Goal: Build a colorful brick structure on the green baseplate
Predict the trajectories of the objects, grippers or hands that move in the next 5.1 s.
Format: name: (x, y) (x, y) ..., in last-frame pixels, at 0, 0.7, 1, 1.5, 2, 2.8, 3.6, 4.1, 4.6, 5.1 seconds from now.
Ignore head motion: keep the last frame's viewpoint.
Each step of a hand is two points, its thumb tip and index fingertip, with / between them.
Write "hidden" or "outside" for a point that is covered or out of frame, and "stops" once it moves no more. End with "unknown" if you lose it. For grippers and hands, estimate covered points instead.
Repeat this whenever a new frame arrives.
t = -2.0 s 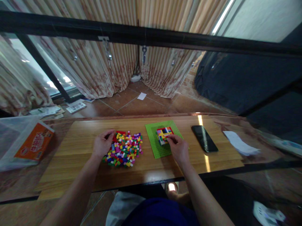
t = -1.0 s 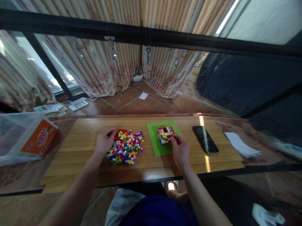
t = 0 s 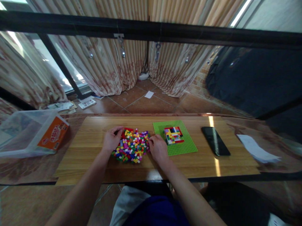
right hand: (150, 140)/(148, 143) (151, 138)/(147, 136) (153, 143)/(149, 142) (151, 143)/(149, 142) (159, 145)/(155, 144) (176, 138)/(175, 135) (177, 137)/(176, 135) (179, 136)/(178, 135) (152, 142)/(150, 141) (156, 143)/(153, 143)

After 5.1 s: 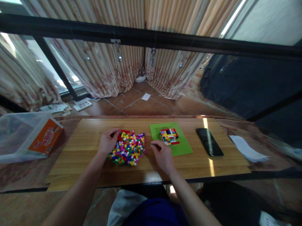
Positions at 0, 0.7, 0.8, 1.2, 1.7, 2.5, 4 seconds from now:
small green brick: (151, 146) (171, 142) (173, 141) (173, 138) (174, 138) (174, 138) hidden
right hand: (153, 145)/(150, 145) (172, 143)/(172, 142) (175, 142)/(175, 140) (175, 140)/(173, 138) (175, 139)/(173, 138) (174, 138)/(174, 138) (154, 153)/(152, 153)

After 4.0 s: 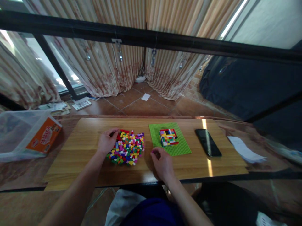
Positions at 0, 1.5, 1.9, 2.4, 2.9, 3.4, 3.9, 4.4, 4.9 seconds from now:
small dark green brick: hidden hidden hidden hidden (142, 152) (162, 145) (176, 139) stops
right hand: (153, 153)/(151, 153) (174, 138)/(174, 137) (173, 138)/(174, 137) (163, 146)/(161, 144) (144, 151)/(142, 152) (163, 146)/(160, 146) (177, 138)/(176, 140) stops

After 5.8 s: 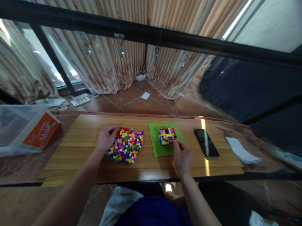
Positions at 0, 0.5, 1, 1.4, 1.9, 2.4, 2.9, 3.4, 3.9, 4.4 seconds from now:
small red brick: hidden hidden (140, 153) (163, 147) (177, 139) (175, 138) (176, 138) (176, 138) hidden hidden
right hand: (176, 141)/(174, 143) (144, 157)/(142, 157) (140, 155)/(140, 154) (162, 148)/(163, 147) (177, 139)/(176, 139) (175, 138)/(175, 138) (176, 137)/(176, 136) (175, 137)/(176, 136) (153, 149)/(150, 147) (144, 147)/(140, 146)

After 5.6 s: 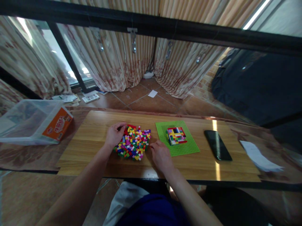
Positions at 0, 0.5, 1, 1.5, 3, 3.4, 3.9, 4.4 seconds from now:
small red brick: (150, 146) (150, 146) (158, 141) (188, 138) (187, 136) (187, 137) (184, 135) hidden
right hand: (153, 148)/(149, 149) (153, 148)/(149, 148) (159, 143)/(157, 142) (189, 138)/(188, 137) (187, 137)/(186, 134) (187, 137)/(187, 134) (184, 135)/(184, 133) (188, 135)/(186, 133)

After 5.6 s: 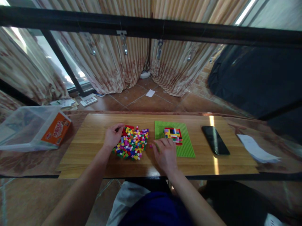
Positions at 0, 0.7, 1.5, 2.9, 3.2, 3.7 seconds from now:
small magenta brick: (151, 146) (166, 147) (181, 141) (184, 142) (181, 140) (180, 140)
right hand: (154, 145)/(154, 142) (167, 149)/(165, 147) (183, 141)/(182, 140) (186, 142)/(184, 141) (184, 139)/(181, 140) (182, 139)/(180, 140)

